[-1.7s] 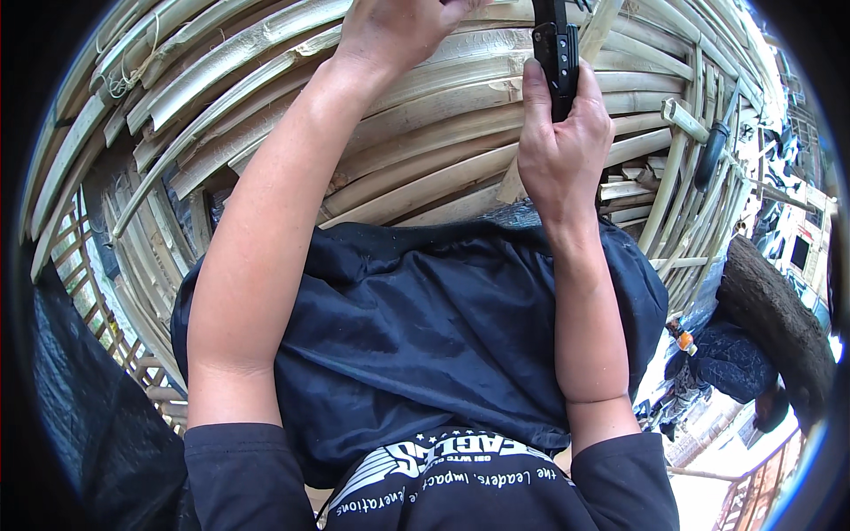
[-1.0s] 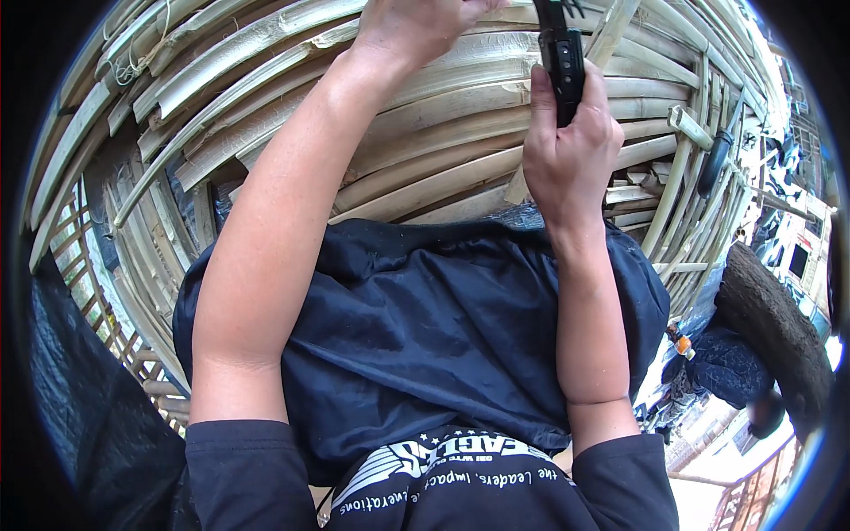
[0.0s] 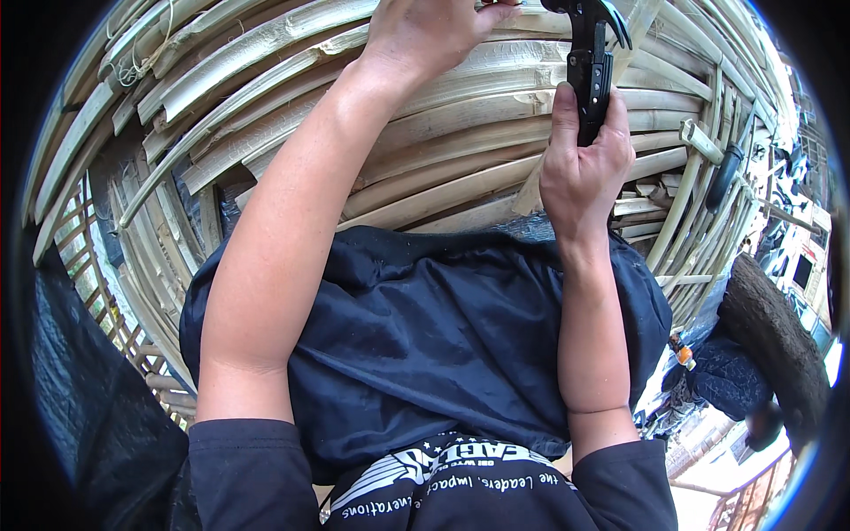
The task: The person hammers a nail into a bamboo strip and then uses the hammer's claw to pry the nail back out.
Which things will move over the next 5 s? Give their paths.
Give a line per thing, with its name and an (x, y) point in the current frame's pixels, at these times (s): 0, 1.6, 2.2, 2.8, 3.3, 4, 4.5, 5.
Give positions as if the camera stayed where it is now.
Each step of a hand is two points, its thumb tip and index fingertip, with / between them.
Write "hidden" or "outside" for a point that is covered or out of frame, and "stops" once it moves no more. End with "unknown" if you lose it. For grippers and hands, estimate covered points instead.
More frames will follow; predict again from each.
black multi-tool claw hammer: (590, 64) (614, 72) (562, 63) (565, 66) (624, 75) (611, 76) (620, 84) (621, 91)
right hand: (555, 86)/(575, 79) (548, 95)/(579, 74) (537, 84)/(557, 80) (531, 86)/(547, 87) (558, 86)/(588, 69) (548, 92)/(591, 69) (546, 91)/(579, 78) (543, 98)/(588, 75)

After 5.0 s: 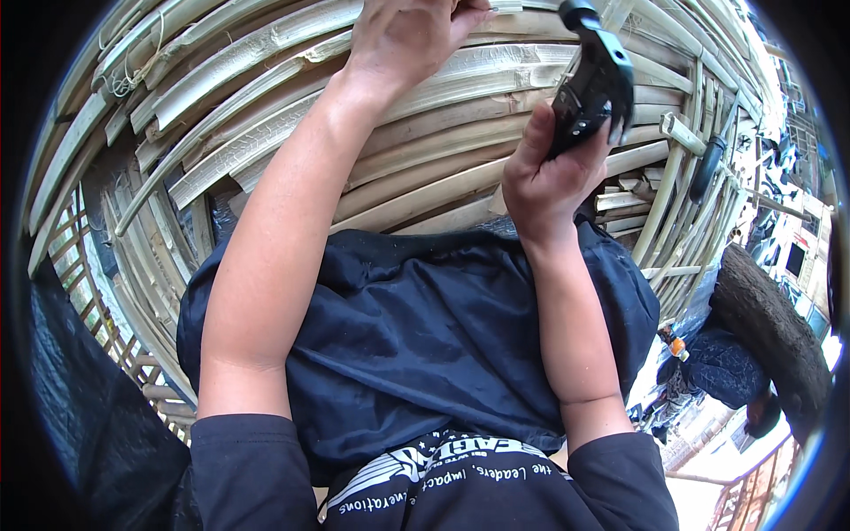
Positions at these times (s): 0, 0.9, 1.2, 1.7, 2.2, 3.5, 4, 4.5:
black multi-tool claw hammer: (594, 85) (544, 66) (584, 79) (582, 81) (586, 76) (520, 59) (518, 60) (530, 55)
left hand: (494, 7)/(468, 7) (488, 7)/(464, 5) (482, 1)/(469, 1) (490, 5)/(472, 6) (490, 2)/(470, 7) (485, 1)/(465, 2) outside/(464, 2) outside/(463, 2)
right hand: (517, 96)/(561, 72) (506, 87)/(544, 63) (514, 91)/(555, 69) (510, 94)/(550, 72) (511, 87)/(548, 67) (504, 83)/(539, 60) (505, 84)/(538, 60) (503, 76)/(533, 53)

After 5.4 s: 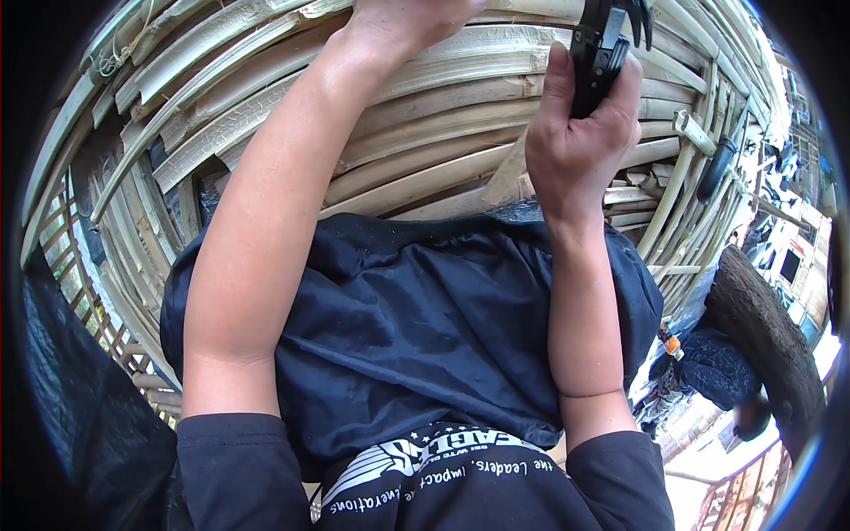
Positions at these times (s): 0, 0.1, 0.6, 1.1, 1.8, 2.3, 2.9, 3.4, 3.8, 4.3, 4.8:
black multi-tool claw hammer: (599, 42) (592, 44) (609, 54) (593, 49) (572, 53) (563, 46) (591, 61) (581, 57) (559, 59) (590, 62) (551, 42)
right hand: (547, 52)/(578, 46) (552, 50)/(569, 62) (576, 45)/(581, 57) (553, 47)/(560, 62) (521, 66)/(560, 42) (524, 63)/(554, 48) (525, 75)/(567, 49) (518, 72)/(554, 49) (514, 75)/(555, 54) (522, 76)/(562, 60) (522, 69)/(559, 50)

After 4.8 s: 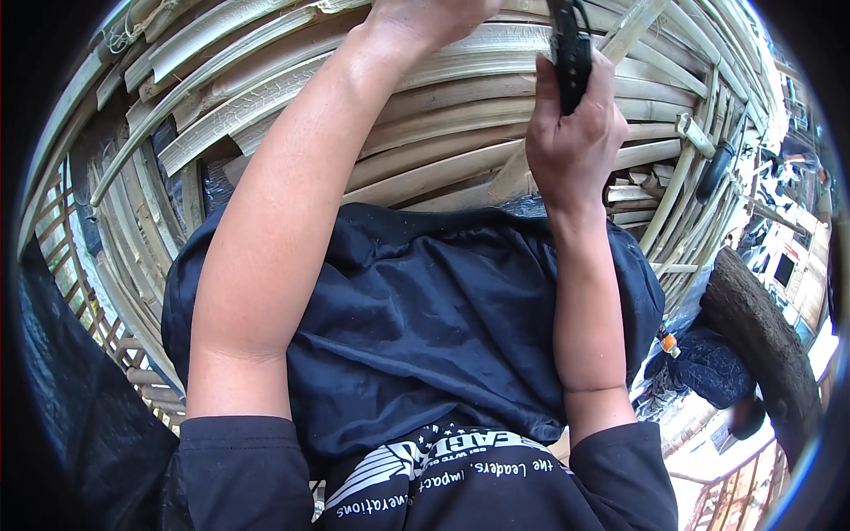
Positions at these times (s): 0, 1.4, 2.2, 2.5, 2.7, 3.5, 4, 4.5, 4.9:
black multi-tool claw hammer: (570, 42) (581, 41) (560, 41) (624, 66) (638, 74) (613, 56) (650, 50) (696, 44) (702, 10)
long flat bamboo strip: (619, 42) (619, 42) (619, 42) (619, 42) (619, 42) (647, 31) (673, 36) (696, 57) (704, 42)
right hand: (541, 66)/(577, 51) (547, 56)/(574, 55) (529, 58)/(555, 54) (552, 63)/(595, 82) (559, 69)/(615, 91) (603, 70)/(625, 71) (648, 65)/(664, 62) (685, 59)/(697, 56) (698, 24)/(710, 18)

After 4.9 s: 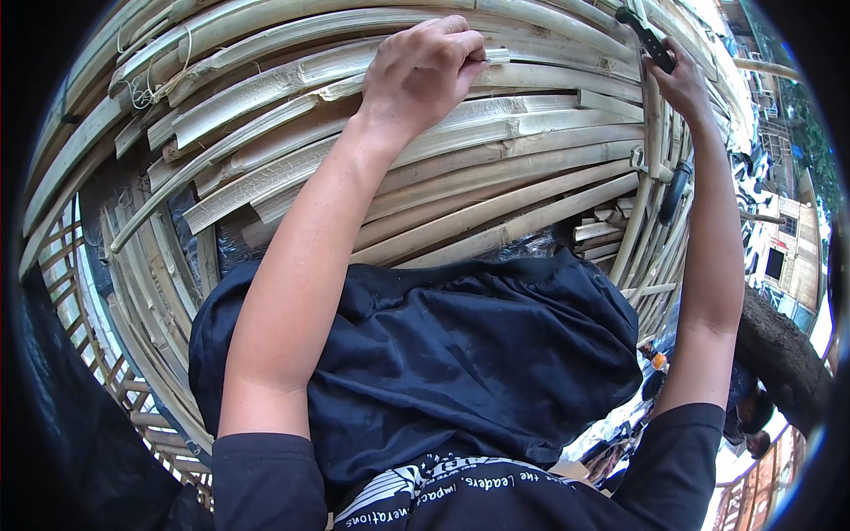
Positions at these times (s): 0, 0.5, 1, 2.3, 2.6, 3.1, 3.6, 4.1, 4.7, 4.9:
black multi-tool claw hammer: (648, 40) (595, 112) (567, 130) (558, 130) (559, 142) (550, 121) (562, 129) (572, 136) (520, 126) (527, 125)
long flat bamboo strip: (651, 73) (646, 103) stops
left hand: (482, 59)/(471, 55) (484, 65)/(469, 59) (476, 78)/(467, 68) (487, 76)/(475, 70) (487, 75)/(473, 72) stops
right hand: (645, 56)/(656, 45) (575, 130)/(589, 121) (549, 149)/(559, 141) (523, 150)/(549, 135) (525, 160)/(555, 146) (522, 144)/(544, 137) (517, 150)/(545, 140) stops

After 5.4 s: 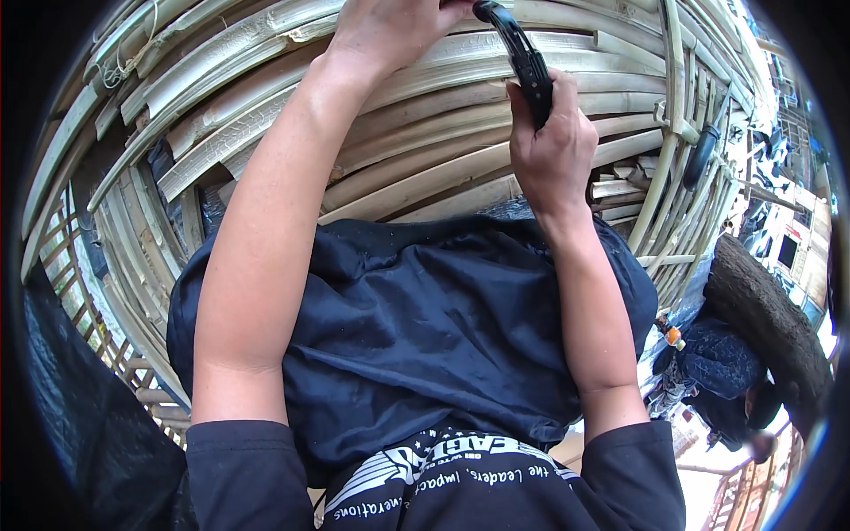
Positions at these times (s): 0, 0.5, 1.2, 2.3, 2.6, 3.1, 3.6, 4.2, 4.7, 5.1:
black multi-tool claw hammer: (527, 62) (543, 62) (547, 60) (566, 58) (536, 56) (548, 64) (564, 73) (550, 56) (537, 53) (655, 90)
right hand: (515, 93)/(551, 76) (521, 91)/(555, 76) (515, 84)/(550, 72) (527, 83)/(563, 73) (514, 84)/(547, 70) (526, 82)/(556, 70) (529, 88)/(557, 72) (539, 80)/(570, 76) (532, 79)/(558, 75) (556, 84)/(588, 87)

